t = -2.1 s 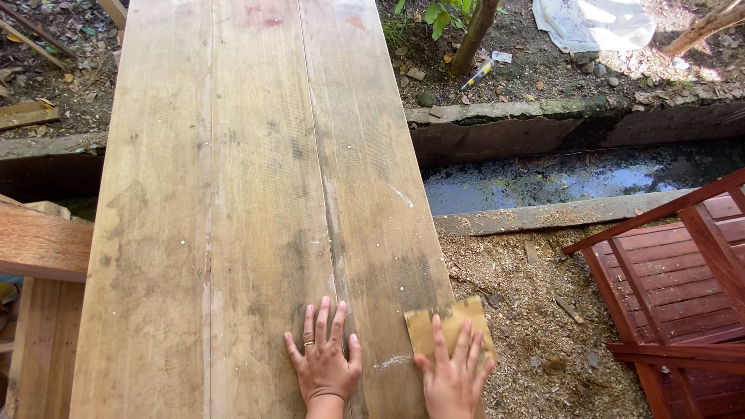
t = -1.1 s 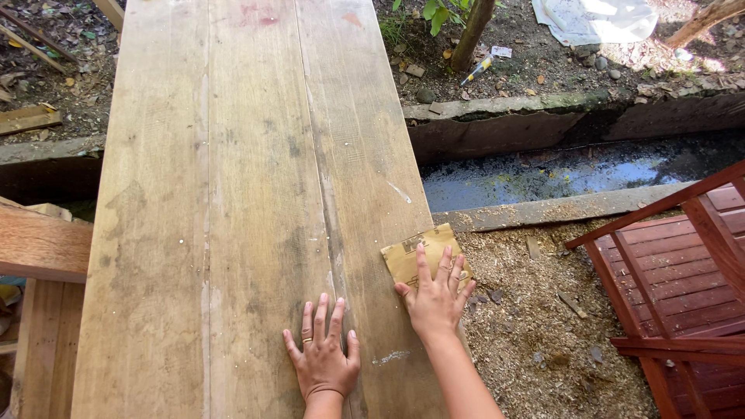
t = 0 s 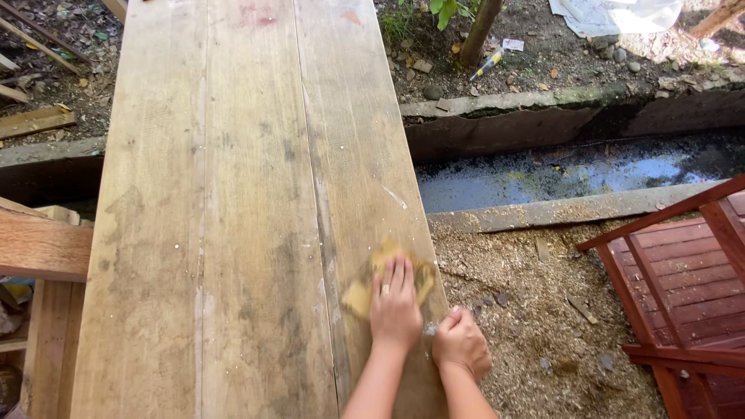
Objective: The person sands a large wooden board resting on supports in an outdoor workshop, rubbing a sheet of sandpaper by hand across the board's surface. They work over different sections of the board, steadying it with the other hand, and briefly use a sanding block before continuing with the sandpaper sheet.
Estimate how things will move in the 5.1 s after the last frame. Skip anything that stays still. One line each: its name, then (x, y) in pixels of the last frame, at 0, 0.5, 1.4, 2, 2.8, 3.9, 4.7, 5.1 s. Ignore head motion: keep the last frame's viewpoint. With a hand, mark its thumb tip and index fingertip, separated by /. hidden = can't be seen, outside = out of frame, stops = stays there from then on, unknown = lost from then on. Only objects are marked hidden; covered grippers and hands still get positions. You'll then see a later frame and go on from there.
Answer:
tan folded sandpaper sheet: (388, 283) (381, 247) (361, 260) (352, 260) (354, 324) (347, 280) (343, 265) (345, 370)
left hand: (411, 292)/(404, 257) (404, 249)/(396, 219) (383, 261)/(368, 232) (376, 261)/(361, 232) (380, 327)/(364, 295) (370, 273)/(351, 242) (367, 252)/(343, 222) (371, 356)/(357, 319)
right hand: (457, 310)/(455, 316) (451, 310)/(449, 317) (452, 312)/(449, 320) (451, 313)/(449, 319) (451, 313)/(448, 321) (445, 315)/(440, 325) stops

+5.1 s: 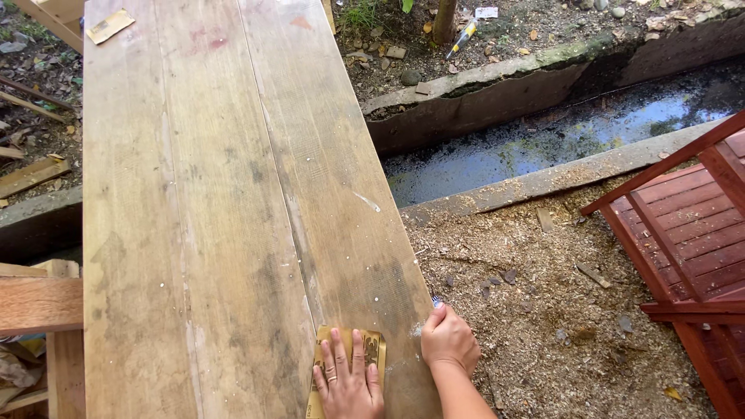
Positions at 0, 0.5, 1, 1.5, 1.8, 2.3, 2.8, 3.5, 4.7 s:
tan folded sandpaper sheet: (347, 375) (335, 289) (335, 292) (351, 373) (342, 332) (352, 341) (356, 263) (350, 355) (338, 258)
left hand: (372, 357)/(352, 323) (361, 275)/(349, 245) (359, 277)/(348, 245) (375, 360)/(363, 327) (366, 313)/(352, 281) (377, 326)/(364, 293) (380, 247)/(367, 217) (375, 340)/(356, 307) (363, 244)/(345, 215)

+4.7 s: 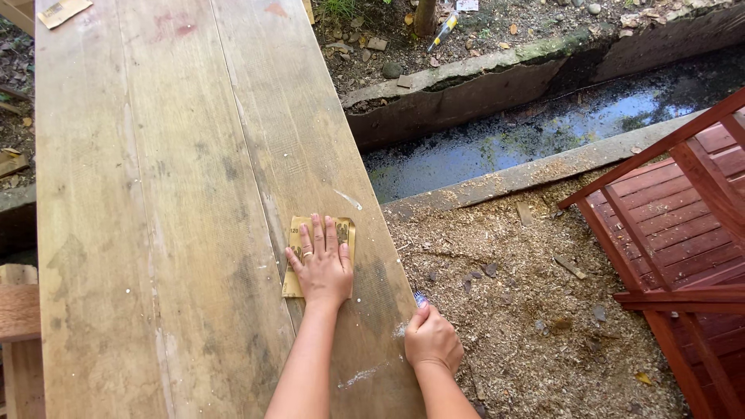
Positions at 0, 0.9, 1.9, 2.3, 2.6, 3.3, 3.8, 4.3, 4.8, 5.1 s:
tan folded sandpaper sheet: (319, 257) (325, 263) (348, 293) (343, 348) (333, 235) (340, 305) (341, 349) (326, 267) (334, 350) (335, 354)
left hand: (344, 243)/(326, 212) (351, 249)/(334, 217) (376, 282)/(368, 247) (373, 335)/(363, 300) (362, 225)/(352, 195) (371, 291)/(360, 256) (370, 336)/(363, 303) (351, 253)/(343, 225) (369, 335)/(351, 301) (372, 340)/(351, 306)

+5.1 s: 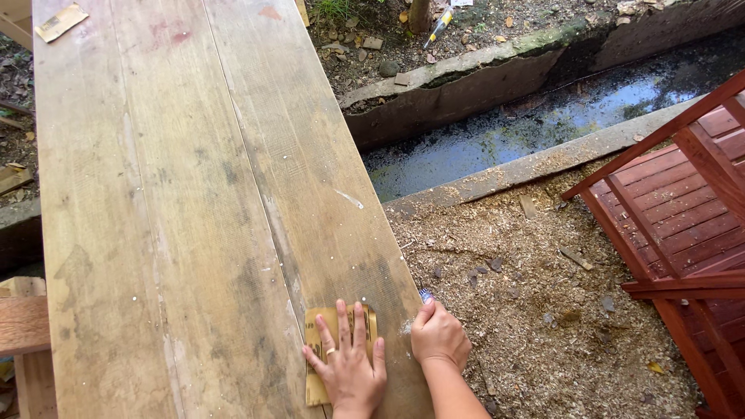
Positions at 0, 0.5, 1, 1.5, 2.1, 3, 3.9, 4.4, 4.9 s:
tan folded sandpaper sheet: (342, 354) (340, 338) (347, 367) (351, 348) (376, 340) (386, 364) (292, 285) (319, 396) (275, 296)
left hand: (379, 338)/(356, 305) (368, 323)/(350, 289) (376, 351)/(355, 315) (375, 336)/(353, 302) (224, 385)/(178, 371) (244, 386)/(211, 358) (238, 380)/(203, 354) (221, 413)/(208, 380) (223, 411)/(212, 376)
right hand: (429, 302)/(428, 311) (428, 301)/(428, 308) (429, 294)/(429, 302) (429, 282)/(430, 292) (445, 265)/(452, 279) (344, 363)/(355, 321) (237, 299)/(239, 261) (260, 418)/(255, 377) (219, 314)/(221, 275)

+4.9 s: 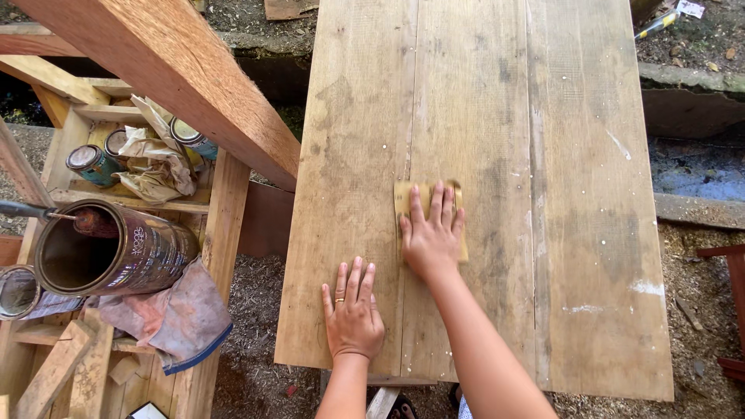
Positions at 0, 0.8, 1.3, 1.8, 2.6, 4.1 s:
tan folded sandpaper sheet: (431, 222) (438, 301) (452, 248) (455, 311) (462, 297) (525, 347)
left hand: (370, 298)/(370, 264) (371, 291)/(370, 258) (371, 296)/(369, 262) (371, 298)/(370, 263) (371, 297)/(369, 263) (399, 266)/(393, 233)
right hand: (402, 214)/(417, 181) (414, 305)/(422, 269) (422, 253)/(437, 219) (427, 317)/(429, 283) (435, 298)/(436, 264) (504, 356)/(504, 320)

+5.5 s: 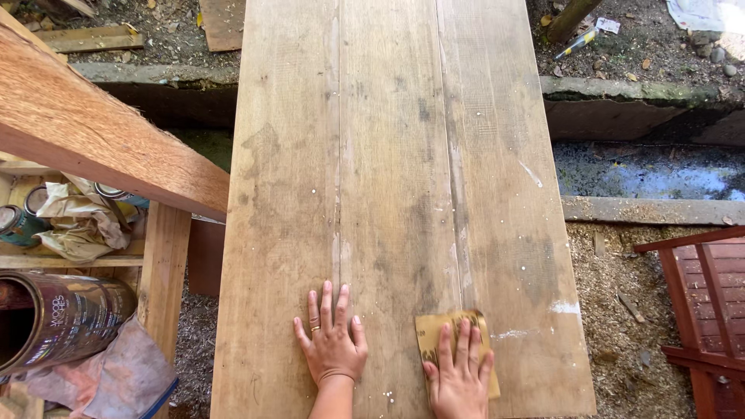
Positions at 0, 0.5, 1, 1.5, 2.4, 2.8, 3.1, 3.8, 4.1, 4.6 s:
tan folded sandpaper sheet: (456, 357) (446, 246) (443, 271) (448, 359) (424, 334) (396, 235) (422, 351) (426, 357) (394, 259) (424, 351)
right hand: (426, 358)/(447, 322) (417, 243)/(441, 212) (417, 268)/(434, 236) (419, 362)/(439, 325) (400, 350)/(405, 312) (375, 251)/(377, 220) (396, 367)/(395, 331) (398, 375)/(395, 341) (373, 275)/(372, 243) (396, 366)/(393, 334)

